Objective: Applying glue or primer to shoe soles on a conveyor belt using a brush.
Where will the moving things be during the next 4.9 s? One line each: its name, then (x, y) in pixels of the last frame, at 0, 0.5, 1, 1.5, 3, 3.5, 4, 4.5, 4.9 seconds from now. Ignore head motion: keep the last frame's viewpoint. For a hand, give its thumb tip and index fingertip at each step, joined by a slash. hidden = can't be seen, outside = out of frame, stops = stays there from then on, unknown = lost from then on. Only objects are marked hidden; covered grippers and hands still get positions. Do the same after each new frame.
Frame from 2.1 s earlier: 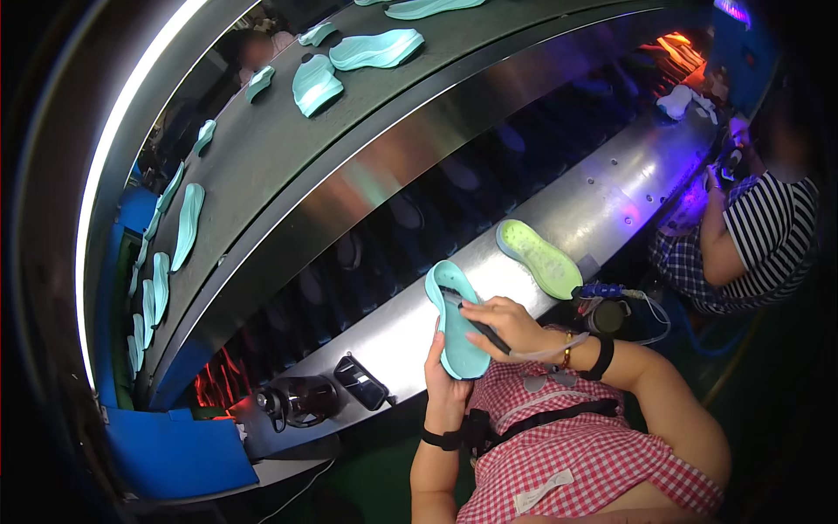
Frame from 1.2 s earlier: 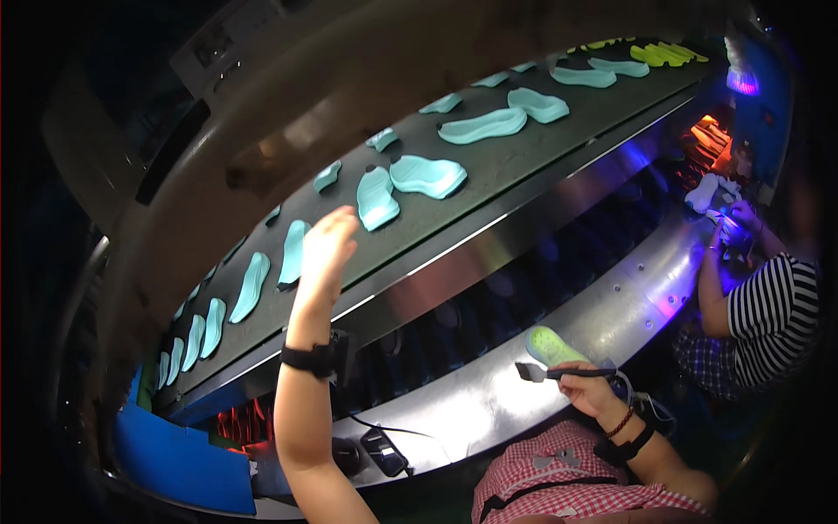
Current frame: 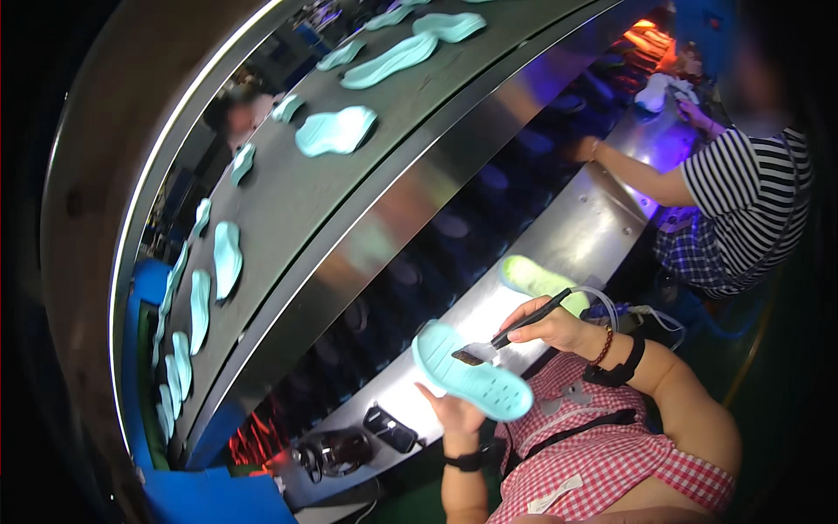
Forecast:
black-handled glue brush: (515, 329) (468, 382) (504, 399) (527, 395) (558, 381) (523, 364) (515, 377) (538, 358) (534, 380)
light blue shoe sole: (471, 372) (461, 383) (455, 394) (423, 402) (483, 398) (469, 393) (462, 387) (437, 389) (427, 391)
left hand: (411, 386)/(453, 349) (415, 393)/(440, 359) (407, 405)/(431, 369) (377, 424)/(398, 375) (437, 420)/(462, 398) (411, 395)/(453, 354) (403, 403)/(442, 352) (379, 412)/(404, 359) (371, 419)/(392, 360)
right hand: (512, 337)/(501, 330) (468, 395)/(459, 385) (501, 424)/(487, 421) (520, 417)/(502, 414) (552, 398)/(527, 402) (518, 382)/(507, 372) (510, 396)/(496, 387) (518, 391)/(502, 384) (527, 399)/(512, 394)

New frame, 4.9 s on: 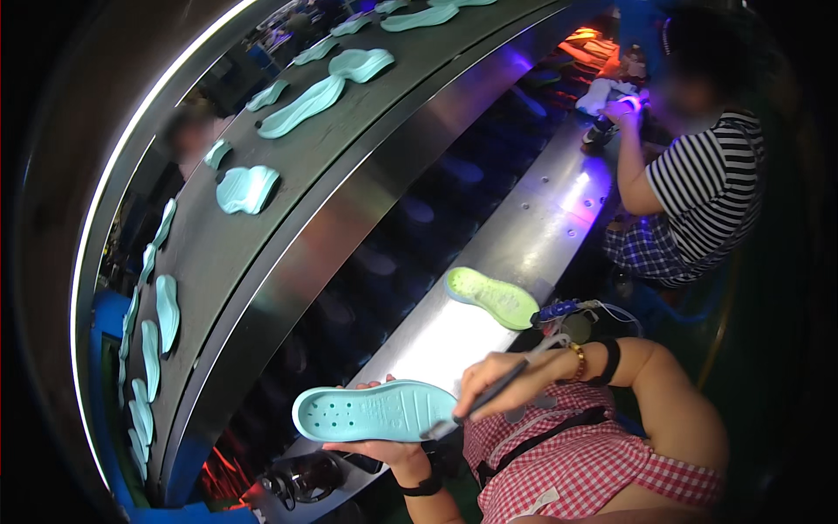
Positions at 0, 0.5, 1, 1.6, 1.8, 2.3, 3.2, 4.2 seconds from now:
black-handled glue brush: (484, 394) (478, 395) (469, 376) (503, 376) (504, 360) (496, 345) (510, 299) (522, 295)
light blue shoe sole: (376, 413) (380, 374) (368, 363) (458, 367) (454, 370) (435, 364) (203, 266) (203, 266)
light blue shoe sole: (246, 189) (246, 189) (246, 189) (246, 189) (246, 189) (246, 189) (246, 189) (303, 142)
left hand: (324, 444)/(338, 384) (363, 418)/(378, 375) (354, 409)/(370, 365) (419, 375)/(443, 362) (416, 378)/(440, 371) (404, 380)/(429, 364) (183, 302)/(208, 276) (283, 195)/(271, 206)
right hand: (479, 414)/(463, 410) (471, 414)/(454, 410) (464, 397)/(445, 391) (507, 391)/(483, 400) (513, 369)/(483, 380) (499, 362)/(476, 363) (516, 296)/(499, 294) (527, 294)/(511, 292)

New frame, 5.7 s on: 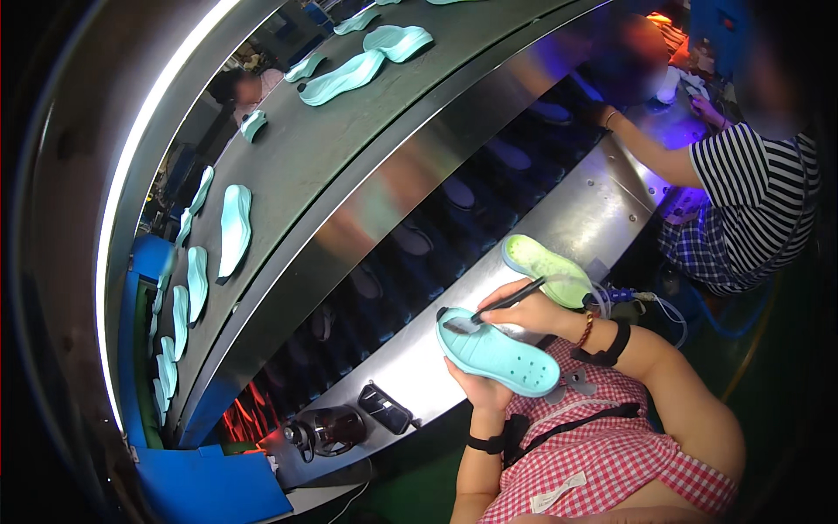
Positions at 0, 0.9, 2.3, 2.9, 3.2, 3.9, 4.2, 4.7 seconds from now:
black-handled glue brush: (500, 304) (541, 369) (556, 365) (580, 359) (516, 338) (520, 354) (528, 345) (537, 338)
light blue shoe sole: (496, 354) (457, 359) (520, 344) (475, 371) (475, 365) (451, 363) (431, 356) (428, 357)
left hand: (444, 354)/(480, 321) (410, 377)/(449, 331) (477, 356)/(507, 348) (405, 384)/(442, 362) (411, 372)/(449, 329) (388, 387)/(426, 334) (372, 384)/(407, 326) (364, 378)/(402, 323)
right hand: (488, 318)/(481, 311) (533, 393)/(512, 386) (550, 383)/(529, 382) (567, 380)/(547, 378) (511, 361)/(498, 350) (519, 383)/(503, 374) (527, 368)/(508, 358) (534, 362)/(518, 356)

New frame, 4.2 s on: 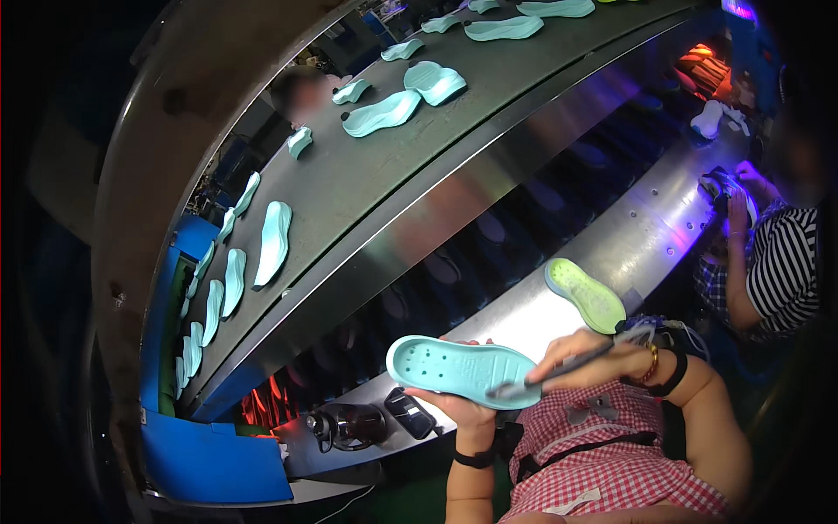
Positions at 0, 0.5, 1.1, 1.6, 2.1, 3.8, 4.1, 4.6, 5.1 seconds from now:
black-handled glue brush: (555, 371) (565, 365) (557, 388) (579, 390) (600, 380) (607, 309) (604, 303) (611, 309) (611, 298)
light blue shoe sole: (463, 372) (457, 375) (466, 347) (489, 337) (541, 378) (317, 198) stops
light blue shoe sole: (382, 114) (382, 114) (382, 114) (382, 114) (382, 114) (382, 114) (390, 111) (423, 110) (452, 140)
left hand: (403, 391)/(444, 341) (397, 384)/(440, 338) (447, 376)/(472, 339) (457, 358)/(490, 333) (520, 369)/(539, 371) (379, 181)/(365, 166) (384, 123)/(362, 120) (424, 140)/(407, 139) (392, 183)/(394, 184)
right hand: (551, 392)/(535, 381) (559, 387)/(544, 380) (549, 395)/(533, 387) (572, 412)/(553, 406) (594, 394)/(576, 398) (609, 310)/(601, 305) (605, 305)/(596, 301) (610, 308)/(603, 306) (614, 294)/(605, 295)

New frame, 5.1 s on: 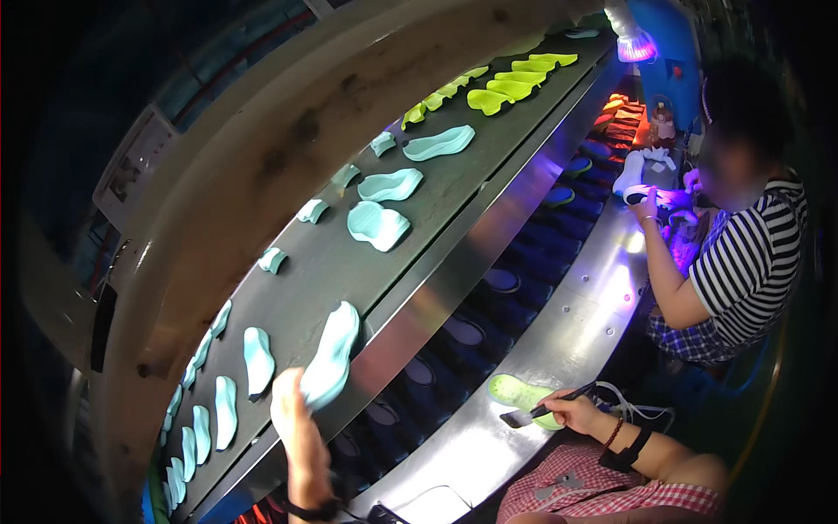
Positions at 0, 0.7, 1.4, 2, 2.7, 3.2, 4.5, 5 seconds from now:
black-handled glue brush: (547, 407) (522, 410) (476, 444) (502, 477) (510, 459) (518, 475) (519, 454) (517, 436)
light blue shoe sole: (329, 356) (403, 513) (487, 466) (468, 476) (422, 481) (432, 456) (466, 478) (467, 454)
left hand: (298, 383)/(302, 378) outside/(405, 501) (444, 471)/(470, 442) (424, 484)/(451, 452) (381, 507)/(397, 461) (416, 486)/(440, 456) (415, 479)/(454, 447) (416, 463)/(450, 427)
right hand: (549, 404)/(541, 407) (522, 418)/(513, 407) (472, 454)/(464, 445) (493, 493)/(482, 488) (505, 475)/(491, 469) (510, 496)/(498, 491) (513, 470)/(502, 463) (510, 452)/(499, 443)

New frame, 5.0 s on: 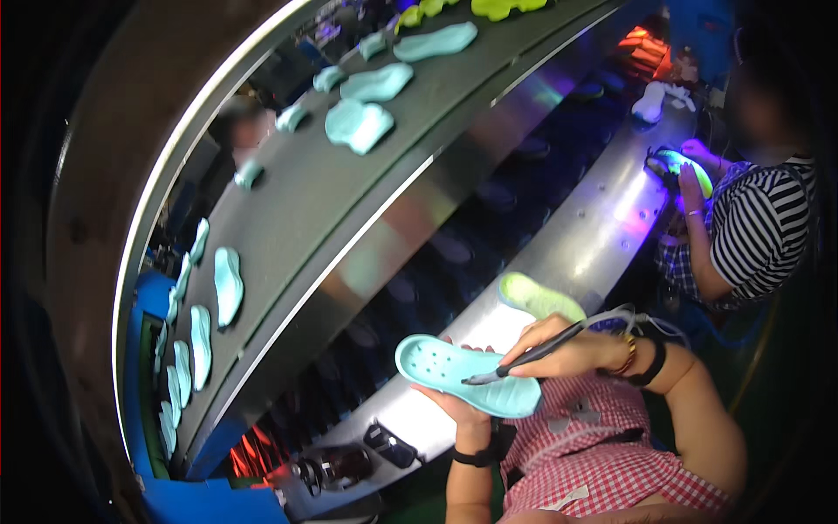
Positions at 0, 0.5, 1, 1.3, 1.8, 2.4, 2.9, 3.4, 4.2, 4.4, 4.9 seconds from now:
black-handled glue brush: (528, 356) (530, 371) (537, 377) (542, 385) (528, 358) (531, 355) (550, 377) (553, 372) (553, 292) (564, 325) (570, 307)
light blue shoe sole: (467, 376) (458, 367) (451, 373) (444, 374) (433, 369) (435, 337) (505, 335) (518, 361) (507, 332) (501, 333) (262, 250)
left hand: (410, 385)/(448, 343) (405, 383)/(434, 341) (398, 387)/(423, 339) (387, 393)/(422, 342) (377, 392)/(410, 341) (417, 380)/(440, 341) (464, 354)/(491, 337) (489, 365)/(505, 354) (483, 351)/(507, 332) (473, 356)/(496, 338) (258, 287)/(276, 259)
right hand: (520, 375)/(507, 364) (519, 392)/(507, 388) (530, 399)/(517, 393) (537, 403)/(522, 395) (527, 371)/(513, 366) (519, 377)/(506, 368) (548, 391)/(528, 390) (577, 373)/(556, 381) (543, 299)/(535, 291) (547, 334)/(537, 322) (573, 309)/(561, 303)

